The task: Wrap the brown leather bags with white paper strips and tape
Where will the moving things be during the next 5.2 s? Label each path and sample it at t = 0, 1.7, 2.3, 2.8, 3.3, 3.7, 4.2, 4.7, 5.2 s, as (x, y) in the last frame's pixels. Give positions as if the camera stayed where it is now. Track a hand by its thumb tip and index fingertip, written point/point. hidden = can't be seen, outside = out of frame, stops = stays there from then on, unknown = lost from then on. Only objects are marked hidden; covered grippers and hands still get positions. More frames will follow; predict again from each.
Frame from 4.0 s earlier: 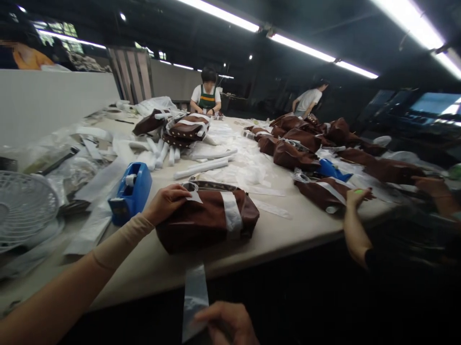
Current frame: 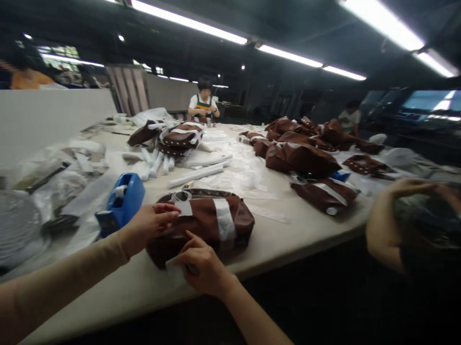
white paper strip: (179, 240) (180, 226) (183, 233) (183, 223) (182, 226) (182, 226) (180, 227) (179, 217) (180, 219)
right hand: (185, 265)/(172, 264) (181, 205)/(183, 207) (179, 208)/(183, 210) (187, 210)/(186, 212) (187, 211)/(187, 213) (187, 211)/(189, 213) (185, 212)/(176, 207) (181, 235)/(174, 219) (182, 230)/(178, 215)

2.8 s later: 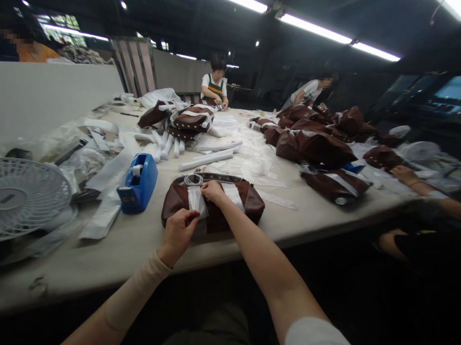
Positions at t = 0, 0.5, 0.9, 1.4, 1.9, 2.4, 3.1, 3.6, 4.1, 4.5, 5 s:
piece of clear tape: hidden hidden hidden hidden hidden hidden hidden (124, 196) (142, 197) (191, 226) (191, 225)
left hand: (199, 217)/(201, 215) (196, 219)/(198, 217) (192, 221)/(198, 220) (192, 223)/(198, 224) (193, 219)/(196, 219) (193, 219)/(196, 207) (194, 217)/(196, 195) unknown
right hand: (200, 193)/(198, 195) (199, 194)/(200, 196) (199, 194)/(201, 196) (199, 194)/(191, 189) (196, 215)/(188, 200) (197, 210)/(194, 196) (124, 181)/(128, 183) (122, 194)/(129, 197) (139, 195)/(147, 198) (193, 227)/(195, 227) (193, 224)/(192, 228)

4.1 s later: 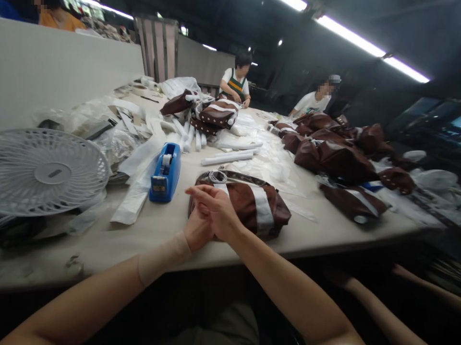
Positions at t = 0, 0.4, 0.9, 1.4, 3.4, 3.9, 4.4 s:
white paper strip: (222, 195) (223, 204) (223, 203) (224, 203) (224, 207) (229, 204) (229, 204)
piece of clear tape: (187, 192) (225, 227) (224, 225) (223, 228) hidden hidden hidden
left hand: (219, 217)/(224, 205) (220, 218)/(223, 215) (221, 218)/(223, 216) (222, 218)/(223, 217) (226, 225)/(224, 216) (237, 225)/(233, 195) (239, 217)/(229, 188)
right hand: (188, 190)/(189, 193) (230, 229)/(227, 227) (228, 225)/(224, 228) (233, 227)/(228, 226) (223, 271)/(219, 259) (268, 251)/(260, 245) (250, 206)/(256, 188)

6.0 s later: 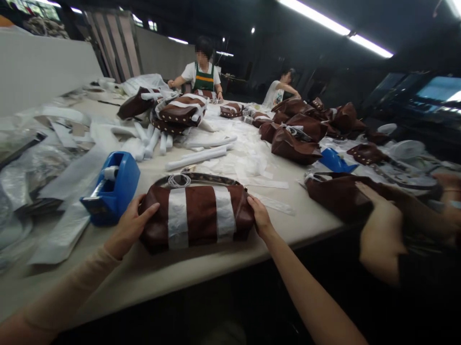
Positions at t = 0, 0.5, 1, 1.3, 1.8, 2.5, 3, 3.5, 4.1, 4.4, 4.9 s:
rolled white paper tube: (197, 159) (197, 159) (205, 135) (245, 169) (318, 260) (292, 241) (253, 232) (237, 232) (222, 233) (205, 235) (203, 227)
left hand: (158, 205)/(150, 196) (173, 172)/(171, 171) (184, 149)/(180, 145) (203, 177)/(203, 165) (144, 204)/(137, 193) (153, 207)/(146, 195) (151, 207)/(146, 195) (149, 206)/(147, 195) (141, 202)/(151, 194) (142, 203)/(151, 194) (205, 222)/(191, 188)
right hand: (248, 198)/(243, 195) (244, 166)/(243, 168) (255, 161)/(252, 164) (269, 162)/(258, 160) (346, 260)/(333, 258) (303, 243)/(300, 238) (269, 232)/(269, 235) (258, 239)/(256, 249) (277, 210)/(267, 201) (259, 210)/(254, 202) (201, 216)/(211, 188)

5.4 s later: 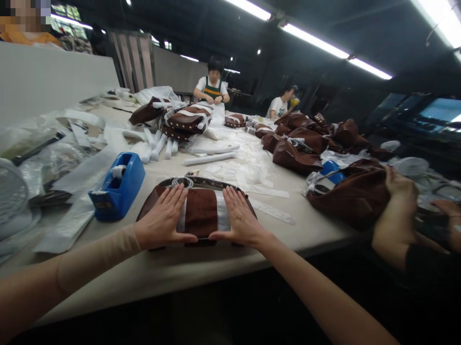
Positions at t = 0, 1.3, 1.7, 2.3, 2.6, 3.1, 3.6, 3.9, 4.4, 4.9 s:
brown leather bag: (200, 214) (202, 193) (202, 197) (201, 208) stops
left hand: (195, 237)/(187, 190) (180, 201)/(188, 184) (176, 204)/(187, 195) (196, 179)/(192, 185) (199, 188)/(192, 189) (198, 189)/(193, 188) (196, 191)/(184, 170) (199, 219)/(188, 191) (225, 226)/(229, 204) (228, 226)/(233, 208)
right hand: (208, 236)/(222, 191) (224, 205)/(221, 184) (229, 213)/(225, 195) (215, 180)/(218, 184) (212, 183)/(216, 190) (219, 182)/(220, 190) (237, 186)/(241, 174) (218, 216)/(227, 192) (252, 192)/(248, 188) (254, 195)/(249, 192)

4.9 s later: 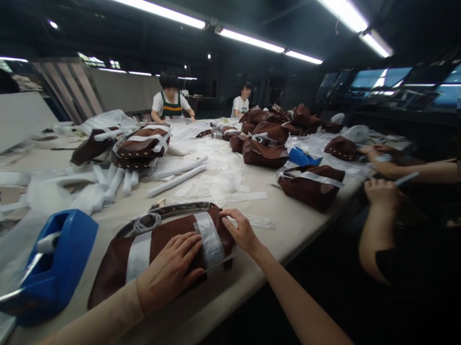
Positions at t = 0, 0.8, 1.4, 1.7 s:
brown leather bag: (164, 257) (175, 251) (176, 246) (172, 246)
left hand: (202, 269)/(205, 242) (197, 272)/(210, 235) (206, 278)/(217, 242) (220, 256)/(220, 220)
right hand: (224, 219)/(220, 215) (222, 205)/(219, 206) stops

